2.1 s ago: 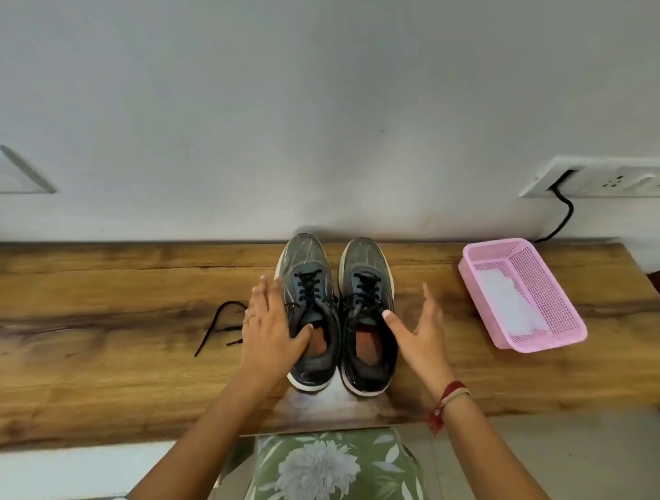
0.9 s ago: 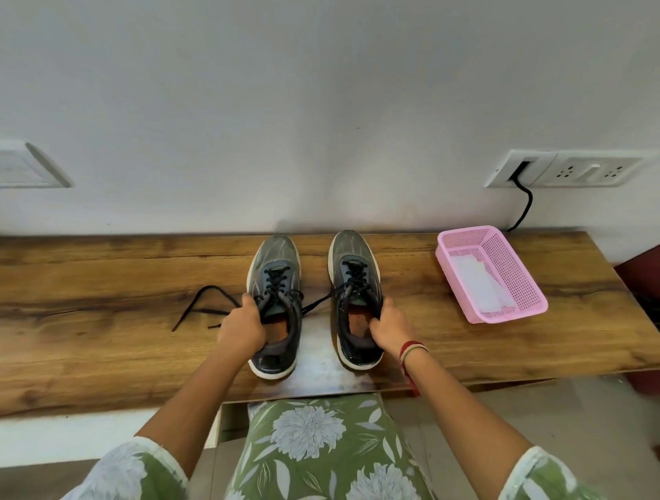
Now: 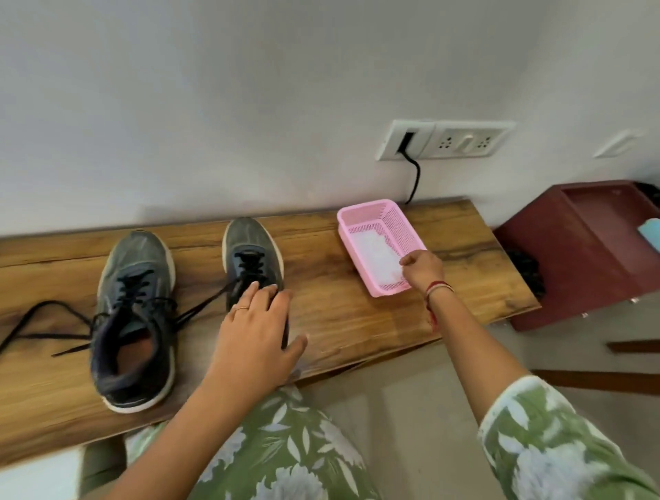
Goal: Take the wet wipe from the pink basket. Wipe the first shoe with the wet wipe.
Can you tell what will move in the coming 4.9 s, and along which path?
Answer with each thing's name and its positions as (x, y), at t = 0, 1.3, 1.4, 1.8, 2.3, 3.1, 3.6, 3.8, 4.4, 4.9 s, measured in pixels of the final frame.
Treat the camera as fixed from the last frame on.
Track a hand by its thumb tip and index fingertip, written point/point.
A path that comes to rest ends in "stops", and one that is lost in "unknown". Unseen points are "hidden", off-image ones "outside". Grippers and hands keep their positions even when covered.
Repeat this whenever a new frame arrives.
grey and black sneaker: (255, 280) (255, 280) (255, 280) (255, 280) (255, 280) (255, 280) (246, 295) (248, 293) (237, 284) (236, 294)
white wet wipe: (377, 256) (377, 256) (377, 256) (367, 255) (397, 244) (301, 321) (300, 342) (290, 331) (320, 355) (286, 388)
left hand: (310, 328)/(291, 282) (304, 307)/(287, 271) (305, 306)/(288, 268) (304, 305)/(288, 267) (300, 306)/(279, 268) (217, 340)/(209, 319) (249, 350)/(246, 342) (252, 354)/(241, 338) (223, 341)/(227, 327) (222, 376)/(223, 360)
right hand: (410, 271)/(399, 264) (377, 256)/(376, 256) (363, 248)/(371, 252) (363, 244)/(363, 249) (414, 230)/(396, 229) (309, 324)/(292, 292) (310, 321)/(319, 341) (307, 326)/(302, 328) (333, 327)/(317, 326) (294, 355)/(290, 345)

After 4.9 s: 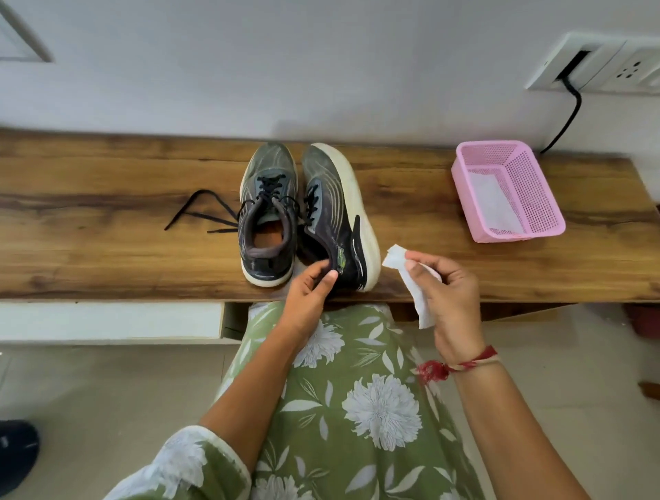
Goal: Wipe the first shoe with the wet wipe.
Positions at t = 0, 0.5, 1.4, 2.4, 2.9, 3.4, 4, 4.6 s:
white wet wipe: (412, 279) (362, 244) (348, 246) (347, 263) (348, 280) (347, 285) (337, 267) (341, 259)
left hand: (335, 274)/(334, 263) (330, 262)/(345, 272) (330, 263)/(339, 280) (329, 262)/(340, 272) (327, 260)/(333, 274) (330, 259)/(325, 283) (330, 269)/(342, 275) (329, 266)/(340, 279)
right hand: (411, 264)/(408, 254) (364, 239)/(359, 231) (353, 252)/(348, 250) (358, 271)/(349, 264) (356, 285)/(348, 280) (357, 286)/(349, 283) (348, 268)/(341, 264) (348, 265)/(340, 262)

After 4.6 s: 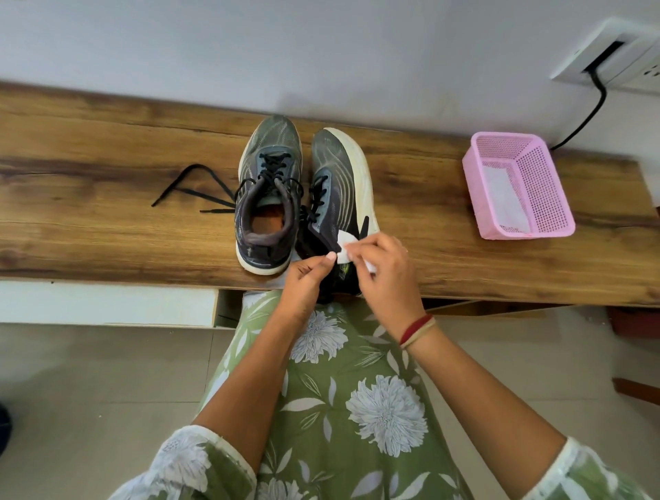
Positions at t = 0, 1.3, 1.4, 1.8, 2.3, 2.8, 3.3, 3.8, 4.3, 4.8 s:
grey and black sneaker: (339, 211) (340, 211) (341, 210) (338, 213) (347, 214) (348, 218) (358, 232) (353, 233) stops
white wet wipe: (349, 248) (341, 252) (344, 247) (353, 249) (413, 268) (359, 276) (360, 254) (361, 235) (351, 257) (348, 233)
left hand: (334, 255)/(345, 270) (337, 257)/(347, 271) (339, 250)/(342, 275) (337, 245)/(328, 283) (336, 224)/(351, 230) (335, 220)/(339, 232) (348, 233)/(354, 249) (344, 235)/(351, 250) (338, 235)/(349, 250) (341, 236)/(356, 244)
right hand: (355, 256)/(347, 252) (350, 263)/(339, 255) (356, 254)/(344, 247) (358, 257)/(349, 252) (411, 239)/(409, 225) (362, 287)/(353, 272) (366, 262)/(355, 254) (370, 239)/(360, 235) (367, 261)/(354, 255) (365, 244)/(356, 237)

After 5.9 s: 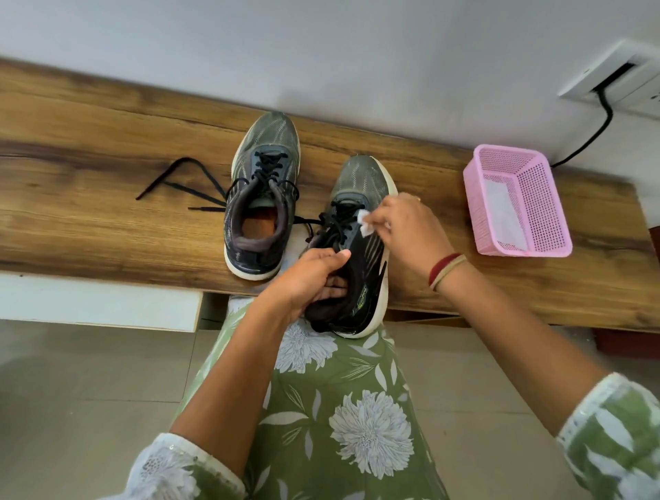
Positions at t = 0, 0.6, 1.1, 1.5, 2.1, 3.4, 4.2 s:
grey and black sneaker: (354, 246) (355, 246) (348, 246) (350, 245) (347, 243) (350, 271) (348, 273)
white wet wipe: (366, 223) (364, 226) (457, 226) (367, 244) (361, 262) (418, 295) (360, 273)
left hand: (352, 250)/(359, 262) (352, 252)/(362, 263) (337, 250)/(353, 257) (357, 247)/(367, 263) (358, 247)/(366, 251) (370, 272)/(364, 273) (356, 264)/(358, 270)
right hand: (371, 216)/(361, 215) (372, 217)/(361, 219) (460, 192)/(467, 181) (369, 244)/(362, 238) (365, 262)/(356, 256) (417, 269)/(415, 260) (361, 277)/(360, 273)

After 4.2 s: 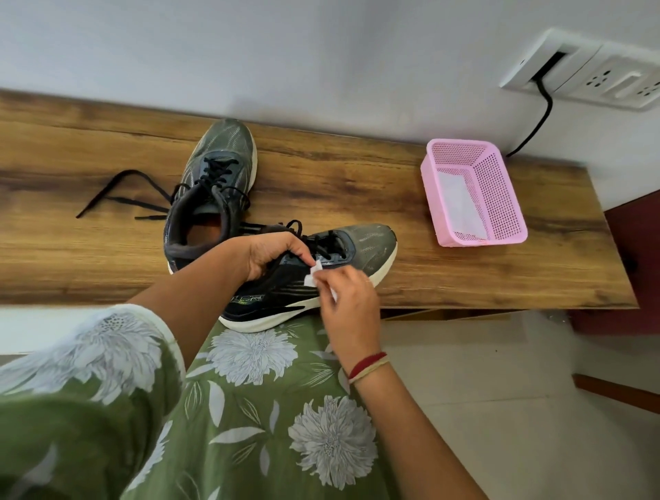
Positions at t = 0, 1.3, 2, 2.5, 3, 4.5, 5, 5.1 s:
white wet wipe: (316, 275) (352, 273) (359, 261) (342, 273) (379, 266) (363, 245) (358, 241) (373, 233)
left hand: (312, 266)/(313, 273) (291, 263)/(337, 233) (297, 249)/(319, 240) (302, 251)/(325, 245) (296, 252)/(334, 249) stops
right hand: (315, 279)/(316, 275) (346, 265)/(348, 260) (355, 255)/(355, 257) (338, 269)/(339, 270) (375, 252)/(375, 251) (369, 248)/(367, 249) (365, 245)/(363, 247) (380, 236)/(377, 237)

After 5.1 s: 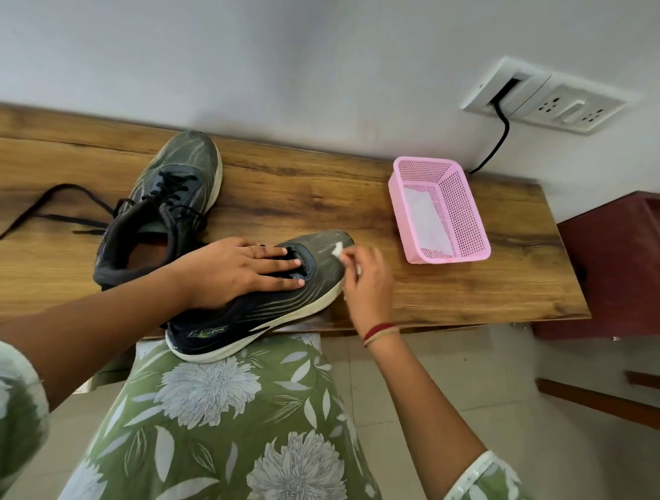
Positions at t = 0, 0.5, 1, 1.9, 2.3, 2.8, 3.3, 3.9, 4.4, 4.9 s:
white wet wipe: (340, 253) (333, 258) (328, 259) (337, 299) (376, 254) (346, 257) (334, 244) (331, 251) (332, 255) (339, 274)
right hand: (347, 256)/(344, 257) (340, 262)/(339, 263) (335, 263)/(334, 264) (334, 256)/(330, 256) (386, 234)/(381, 216) (333, 280)/(321, 264) (328, 257)/(338, 235) (313, 273)/(321, 250) (307, 280)/(318, 253) (329, 299)/(317, 287)

